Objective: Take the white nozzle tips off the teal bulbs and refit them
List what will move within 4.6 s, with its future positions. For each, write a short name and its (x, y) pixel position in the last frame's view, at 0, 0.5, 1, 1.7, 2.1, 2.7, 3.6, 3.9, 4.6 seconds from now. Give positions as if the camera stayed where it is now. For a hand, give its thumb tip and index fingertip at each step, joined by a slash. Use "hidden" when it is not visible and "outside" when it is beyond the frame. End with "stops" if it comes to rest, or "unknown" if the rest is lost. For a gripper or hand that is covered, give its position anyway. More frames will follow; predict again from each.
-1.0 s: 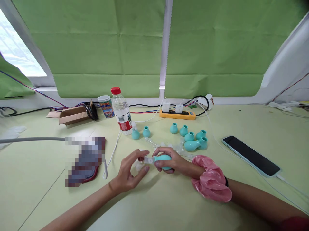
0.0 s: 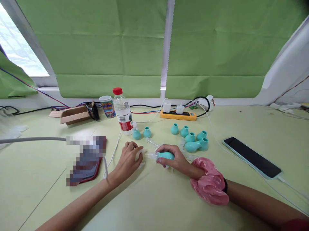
teal bulb with clear neck: (165, 156) (165, 155) (165, 157) (165, 159) (165, 152) (164, 136) stops
white nozzle tip: (143, 151) (142, 149) (144, 151) (145, 153) (149, 142) (165, 127) stops
white nozzle tip: hidden hidden hidden hidden (160, 161) (160, 161) (158, 158) (157, 157) (153, 157)
left hand: (141, 153)/(145, 148) (144, 150)/(142, 147) (145, 151)/(147, 150) (146, 153)/(147, 153) (142, 148)/(144, 141) (147, 159)/(145, 146) (142, 155)/(148, 151) (141, 156)/(146, 154) (145, 157)/(147, 157)
right hand: (157, 160)/(157, 155) (157, 159)/(157, 153) (157, 160)/(156, 154) (156, 163)/(156, 153) (158, 154)/(156, 146) (164, 134)/(163, 131) (156, 160)/(151, 157) (157, 160)/(151, 153) (153, 160)/(151, 155)

